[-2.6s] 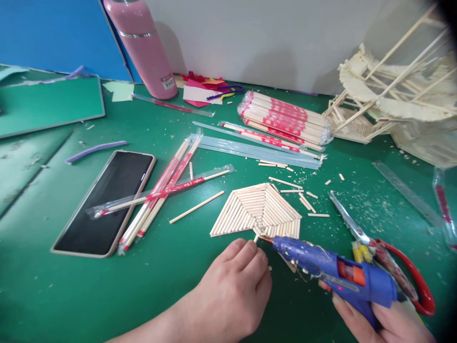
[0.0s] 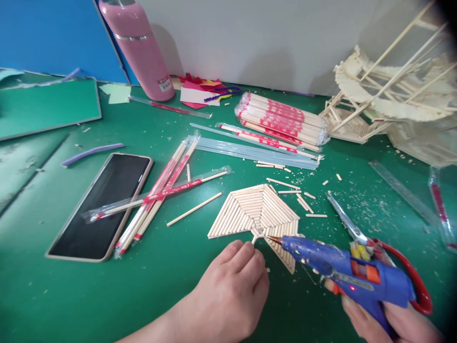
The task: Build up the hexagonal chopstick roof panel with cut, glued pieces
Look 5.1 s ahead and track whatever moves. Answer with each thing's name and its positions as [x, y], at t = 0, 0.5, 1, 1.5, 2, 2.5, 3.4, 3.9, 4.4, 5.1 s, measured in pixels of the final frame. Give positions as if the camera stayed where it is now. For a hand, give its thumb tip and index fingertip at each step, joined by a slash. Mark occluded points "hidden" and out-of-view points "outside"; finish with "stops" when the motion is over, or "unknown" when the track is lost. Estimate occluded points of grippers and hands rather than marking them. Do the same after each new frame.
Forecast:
short cut chopstick piece: [268, 270] [268, 270] [268, 270] [264, 260] [260, 238] stops
left hand: [267, 281]/[265, 280] [265, 274]/[263, 276] [259, 263]/[265, 272] [257, 261]/[261, 273] [251, 255]/[248, 268] [251, 254]/[249, 267] [249, 253]/[247, 267] [248, 255]/[246, 268] [249, 253]/[246, 269] [251, 251]/[247, 267]

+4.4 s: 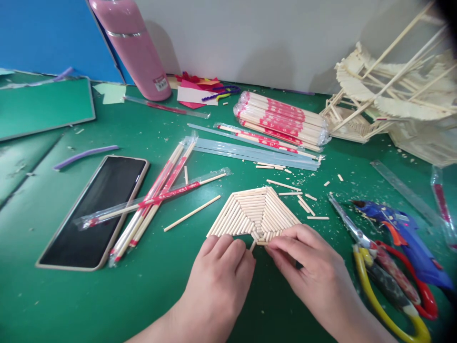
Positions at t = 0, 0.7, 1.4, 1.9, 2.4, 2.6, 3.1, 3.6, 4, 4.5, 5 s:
left hand: [250, 259]/[247, 275] [251, 257]/[247, 273] [259, 269]/[266, 251] [260, 266]/[268, 249] [259, 264]/[268, 249] [253, 262]/[261, 249] [255, 244]/[251, 264] [255, 246]/[252, 266] [256, 248]/[252, 267] [256, 247]/[251, 267] [256, 245]/[251, 262]
right hand: [275, 248]/[266, 249] [281, 251]/[277, 254] [278, 248]/[276, 254] [279, 247]/[278, 254] [279, 247]/[277, 254] [278, 247]/[277, 252] [276, 247]/[275, 255] [276, 247]/[275, 256] [277, 247]/[276, 255] stops

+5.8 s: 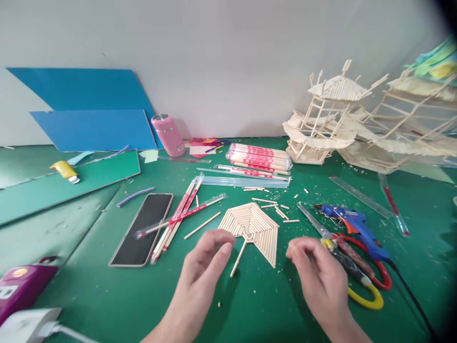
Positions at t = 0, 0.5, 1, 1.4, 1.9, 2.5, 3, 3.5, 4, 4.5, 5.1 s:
short cut chopstick piece: hidden hidden hidden hidden hidden hidden hidden [266, 233] [253, 249] [259, 219] [265, 193]
left hand: [230, 243]/[237, 241] [326, 298]/[336, 272] [345, 315]/[341, 289] [252, 242]/[259, 239] [237, 233]/[244, 228] [228, 227]/[235, 225] [229, 227]/[234, 225] [240, 245]/[245, 245] [247, 253]/[253, 251] [243, 248]/[250, 249] [237, 240]/[240, 250]
right hand: [295, 252]/[293, 261] [323, 298]/[308, 242] unknown

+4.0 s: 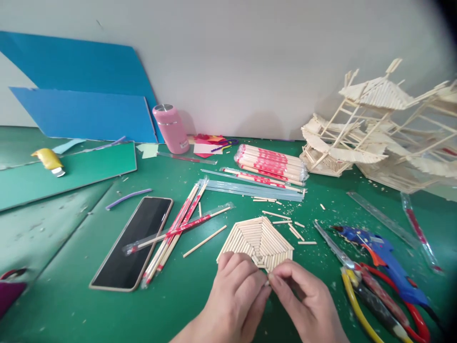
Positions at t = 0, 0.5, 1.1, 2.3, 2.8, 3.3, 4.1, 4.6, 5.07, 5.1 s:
short cut chopstick piece: [268, 281] [275, 240] [279, 207] [281, 211] stops
long bare chopstick segment: [205, 241] [205, 241] [205, 241] [206, 238] [298, 327] [316, 316] [303, 287] [303, 288] [285, 275] [285, 275]
left hand: [263, 289]/[272, 287] [258, 282]/[268, 284] [250, 269]/[254, 283] [209, 234]/[211, 244] [289, 342]/outside [278, 310]/[279, 308] [267, 272]/[268, 274] [259, 270]/[263, 268] [257, 265]/[254, 281] [257, 266]/[254, 280]
right hand: [273, 280]/[273, 293] [270, 276]/[269, 288] [283, 209]/[282, 210] [316, 290]/[310, 283] [303, 328]/[290, 321] [318, 304]/[308, 308] [297, 288]/[291, 280] [295, 287]/[289, 278] [276, 268]/[270, 265] [276, 269]/[270, 266]

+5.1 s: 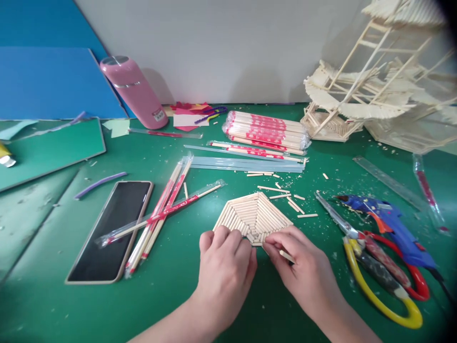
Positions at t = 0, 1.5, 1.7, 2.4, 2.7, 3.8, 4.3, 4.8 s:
long bare chopstick segment: [281, 252] [281, 253] [281, 252] [276, 246] stops
right hand: [272, 248]/[265, 245] [270, 248]/[264, 254] [271, 248]/[265, 255] [267, 244]/[267, 249] stops

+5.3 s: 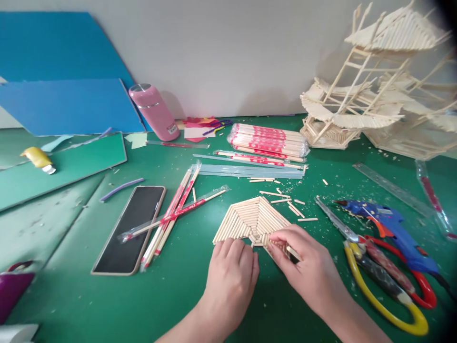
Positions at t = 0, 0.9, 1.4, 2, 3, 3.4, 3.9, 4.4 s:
long bare chopstick segment: [288, 249] [290, 256] [305, 301] [295, 297] [296, 296] [296, 296] [297, 293] [296, 291]
left hand: [252, 253]/[252, 266] [255, 258]/[256, 272] [245, 241]/[259, 236] [249, 248]/[267, 243] [253, 259]/[267, 245] [254, 256]/[267, 245] stops
right hand: [275, 247]/[269, 243] [276, 251]/[273, 250] [275, 274]/[261, 259] [273, 266]/[263, 248] [272, 265]/[265, 252] [272, 266]/[265, 254] [273, 263]/[266, 254] [273, 261]/[265, 253]

